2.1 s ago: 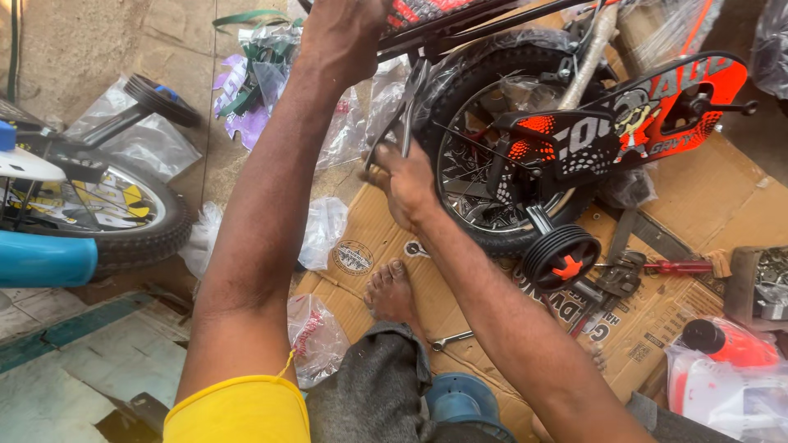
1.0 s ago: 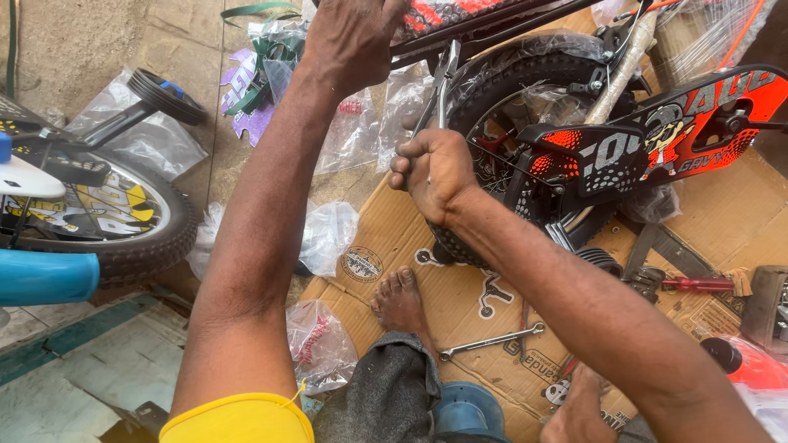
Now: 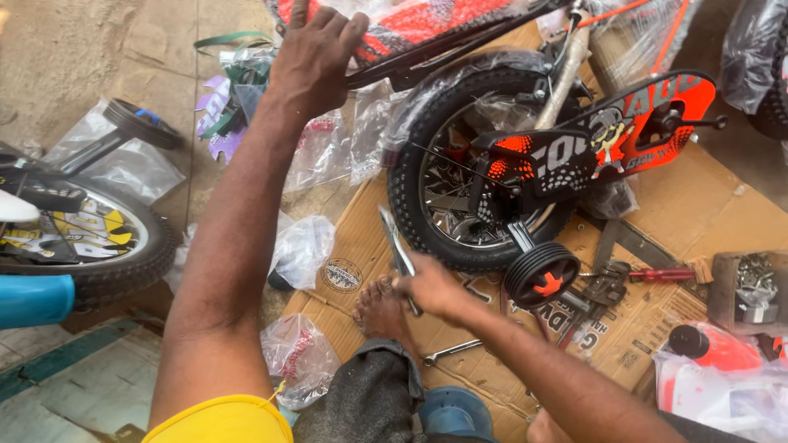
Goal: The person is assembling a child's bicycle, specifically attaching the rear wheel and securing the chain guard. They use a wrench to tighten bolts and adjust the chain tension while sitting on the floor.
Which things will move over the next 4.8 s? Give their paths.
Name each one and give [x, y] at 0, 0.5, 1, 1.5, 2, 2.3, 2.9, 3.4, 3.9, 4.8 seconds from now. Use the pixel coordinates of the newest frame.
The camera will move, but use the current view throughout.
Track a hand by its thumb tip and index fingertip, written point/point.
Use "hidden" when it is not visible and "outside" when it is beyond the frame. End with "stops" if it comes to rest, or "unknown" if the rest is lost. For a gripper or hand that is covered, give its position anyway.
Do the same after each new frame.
orange and black child's bicycle: [554, 121] [557, 127] stops
metal pliers: [398, 252] [454, 265] [466, 255] [473, 241] [486, 238] [483, 230] [483, 228] [484, 225] [433, 269] [424, 279]
left hand: [330, 60]/[358, 18] [348, 97]/[376, 49] [489, 183]/[461, 177] [491, 181]/[460, 182] [490, 185]/[446, 189] [489, 188]/[446, 190] [475, 197]/[464, 191] [489, 187]/[478, 185] [498, 190]/[476, 178] [499, 185]/[480, 171]
right hand: [397, 281]/[392, 262] [443, 299]/[442, 268] [453, 284]/[451, 259] [455, 267]/[454, 246] [458, 263]/[471, 241] [457, 257]/[468, 239] [455, 270]/[453, 253] [455, 263]/[451, 241] [430, 295]/[420, 289] [519, 219]/[525, 217]

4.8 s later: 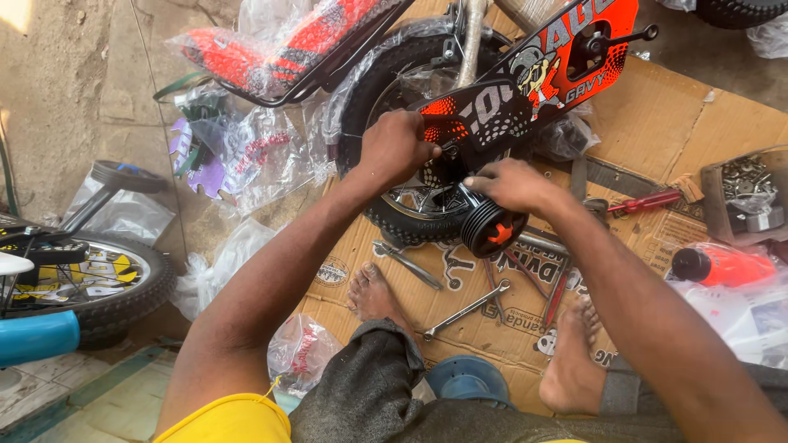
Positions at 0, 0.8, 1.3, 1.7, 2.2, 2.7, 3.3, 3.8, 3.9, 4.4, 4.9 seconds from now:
orange and black child's bicycle: [483, 86] [481, 87] [478, 82] [470, 83] [469, 84] [470, 82] [475, 87] [477, 85] [477, 87] [474, 85] [466, 89]
left hand: [438, 152]/[418, 143] [436, 157]/[413, 150] [436, 148]/[412, 118] [438, 145]/[411, 118] [440, 148]/[416, 135] [440, 150]/[416, 140] [436, 149]/[410, 129] [438, 154]/[401, 110] [435, 155]/[398, 112] [430, 165]/[385, 135] [418, 165]/[377, 139]
right hand: [470, 180]/[480, 177] [469, 176]/[490, 176] [471, 130]/[488, 123] unknown

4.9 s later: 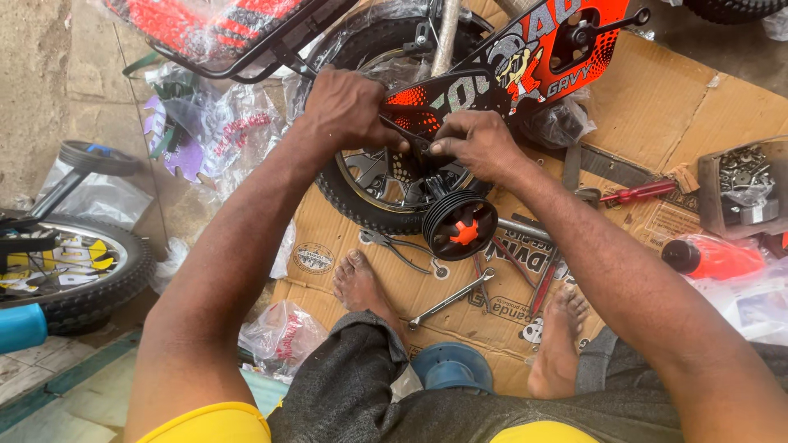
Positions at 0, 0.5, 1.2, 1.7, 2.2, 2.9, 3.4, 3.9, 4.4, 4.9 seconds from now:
orange and black child's bicycle: [456, 74] [441, 82] [434, 87] [422, 108] [421, 104] stops
left hand: [404, 154]/[362, 126] [389, 156]/[344, 135] [394, 152]/[347, 137] [378, 159]/[333, 126] [377, 161]/[329, 134] [385, 160]/[340, 133] [382, 161]/[335, 146] stops
right hand: [436, 150]/[441, 143] [422, 157]/[428, 153] [413, 165]/[421, 152] [475, 155]/[473, 142] [519, 241]/[512, 241] [487, 208]/[492, 201] [392, 170]/[393, 166] [388, 177]/[394, 166] [388, 176]/[400, 167] [381, 175]/[404, 166]

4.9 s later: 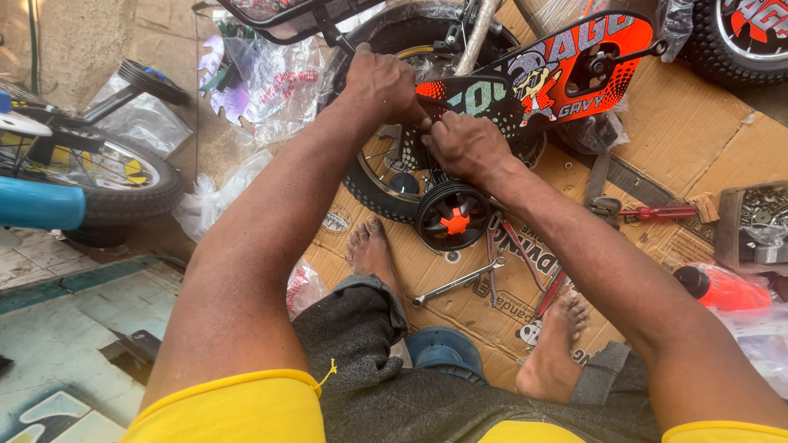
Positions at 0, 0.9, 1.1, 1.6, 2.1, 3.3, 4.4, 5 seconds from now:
orange and black child's bicycle: [475, 76] [475, 72] [479, 75] [481, 72] [531, 23] outside [537, 28] [635, 16]
left hand: [427, 128]/[387, 107] [429, 124]/[391, 101] [425, 121]/[392, 102] [424, 123]/[397, 91] [415, 121]/[393, 91] [416, 116]/[393, 89] outside outside
right hand: [424, 144]/[448, 139] [426, 136]/[444, 136] [432, 144]/[445, 133] [436, 139]/[439, 130] [425, 135]/[442, 130] [414, 128]/[442, 135] [408, 197]/[426, 175] [526, 160]/[546, 153]

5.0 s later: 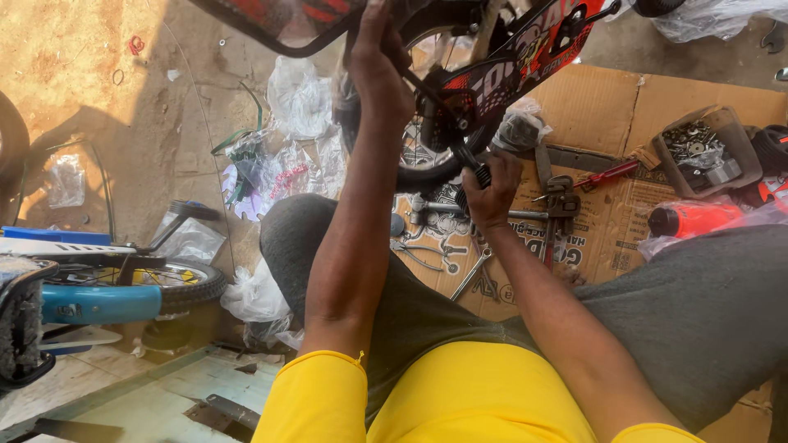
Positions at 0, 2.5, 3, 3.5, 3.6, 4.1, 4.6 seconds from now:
orange and black child's bicycle: [474, 55] hidden hidden hidden [470, 61] [487, 55] [498, 62]
right hand: [464, 169]/[477, 159] [502, 145]/[526, 111] [465, 152]/[483, 144] [456, 145]/[477, 152] [455, 141]/[472, 151] [457, 135]/[465, 131] [470, 133]/[484, 143]

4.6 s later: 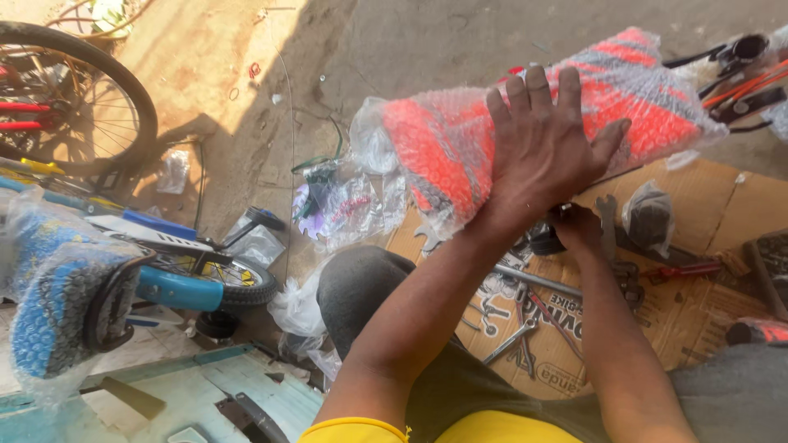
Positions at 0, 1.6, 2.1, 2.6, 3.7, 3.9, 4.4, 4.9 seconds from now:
orange and black child's bicycle: [579, 148] [572, 169] [575, 174] [568, 169] [578, 159] [574, 159] stops
silver combination wrench: [510, 343] [504, 332] [570, 250] [537, 250] [616, 214] [651, 211] [608, 210] [648, 201]
left hand: [619, 128]/[561, 69] [624, 128]/[583, 103] [619, 128]/[572, 92] [623, 138]/[582, 85] [637, 134]/[590, 64] [636, 135]/[588, 65] [634, 132]/[586, 68] [633, 133]/[585, 74]
right hand: [539, 198]/[552, 210] [513, 334]/[505, 328] [568, 245]/[552, 250] [555, 230]/[526, 233] [612, 193]/[603, 186] [632, 200]/[634, 193] [602, 203]/[599, 202] [628, 200]/[623, 201]

